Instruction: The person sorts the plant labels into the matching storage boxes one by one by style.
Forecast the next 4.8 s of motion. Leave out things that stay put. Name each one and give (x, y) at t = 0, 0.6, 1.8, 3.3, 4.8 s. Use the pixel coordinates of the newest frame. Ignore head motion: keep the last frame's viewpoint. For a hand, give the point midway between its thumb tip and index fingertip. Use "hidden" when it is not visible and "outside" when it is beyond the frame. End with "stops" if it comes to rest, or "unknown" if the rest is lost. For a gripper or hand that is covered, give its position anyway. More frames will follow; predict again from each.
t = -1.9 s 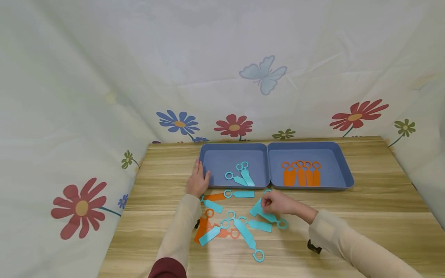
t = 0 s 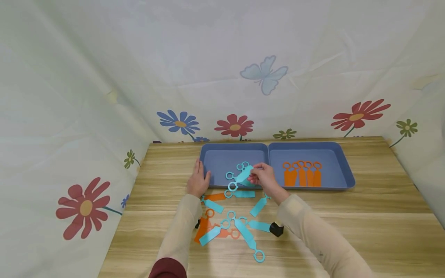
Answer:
right hand: (246, 169) (247, 170) (249, 177) (243, 208) (263, 217)

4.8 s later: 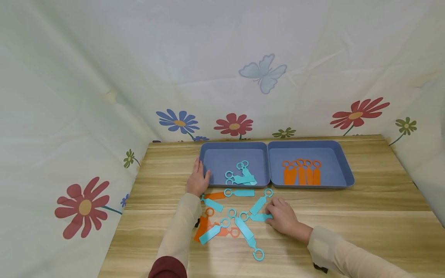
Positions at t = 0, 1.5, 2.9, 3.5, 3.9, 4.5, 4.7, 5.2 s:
turquoise plant label: (258, 218) (259, 219) (243, 173) stops
right hand: (262, 216) (266, 216) (247, 177) stops

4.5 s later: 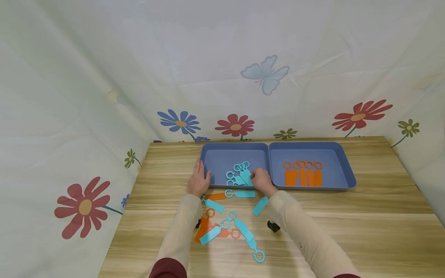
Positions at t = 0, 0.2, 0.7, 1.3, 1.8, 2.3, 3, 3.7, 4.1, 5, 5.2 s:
turquoise plant label: (261, 205) (261, 205) (261, 205) (261, 205) (261, 205) (258, 211) (260, 210) (268, 211) (278, 218) (264, 213) (261, 210)
right hand: (248, 178) (248, 178) (249, 177) (246, 186) (248, 206) (251, 209) (251, 209) (254, 208) (259, 206) (256, 199) (254, 196)

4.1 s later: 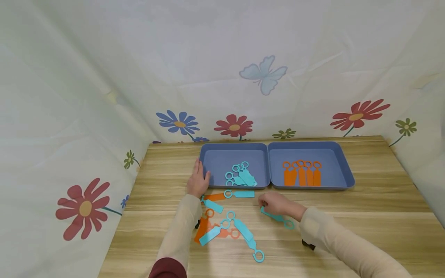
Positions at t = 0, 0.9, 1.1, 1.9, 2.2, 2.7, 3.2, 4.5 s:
turquoise plant label: (277, 218) (262, 214) (260, 210) (244, 187) (242, 179) (241, 175) (240, 175) (240, 180)
right hand: (258, 206) (255, 199) (254, 196) (248, 178) (248, 172) (246, 170) (246, 170) (247, 175)

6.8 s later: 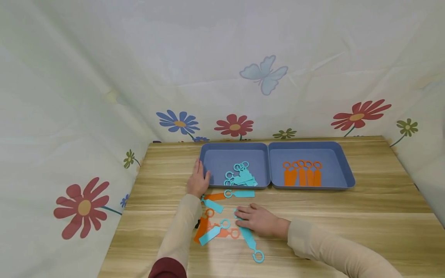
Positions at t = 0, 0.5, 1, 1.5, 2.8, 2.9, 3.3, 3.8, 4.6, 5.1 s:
turquoise plant label: (243, 229) (245, 231) (245, 231) (247, 232) (249, 166) (251, 164) (252, 162) (249, 166) (250, 172) (250, 171)
right hand: (236, 221) (240, 218) (243, 218) (246, 220) (249, 171) (250, 168) (249, 166) (246, 168) (250, 172) (253, 173)

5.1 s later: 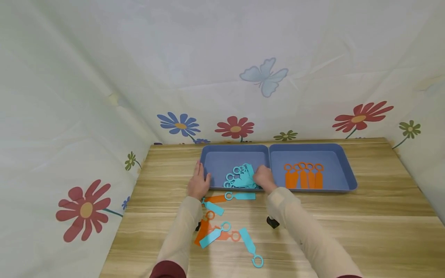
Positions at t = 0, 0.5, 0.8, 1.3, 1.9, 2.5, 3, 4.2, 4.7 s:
orange plant label: (224, 236) (224, 236) (224, 236) (224, 236) (224, 236) (224, 236) (227, 234) (234, 231) (234, 231)
right hand: (254, 175) (241, 171) (236, 181) (232, 205) (235, 226) (238, 235) (240, 233) (245, 234) (245, 230)

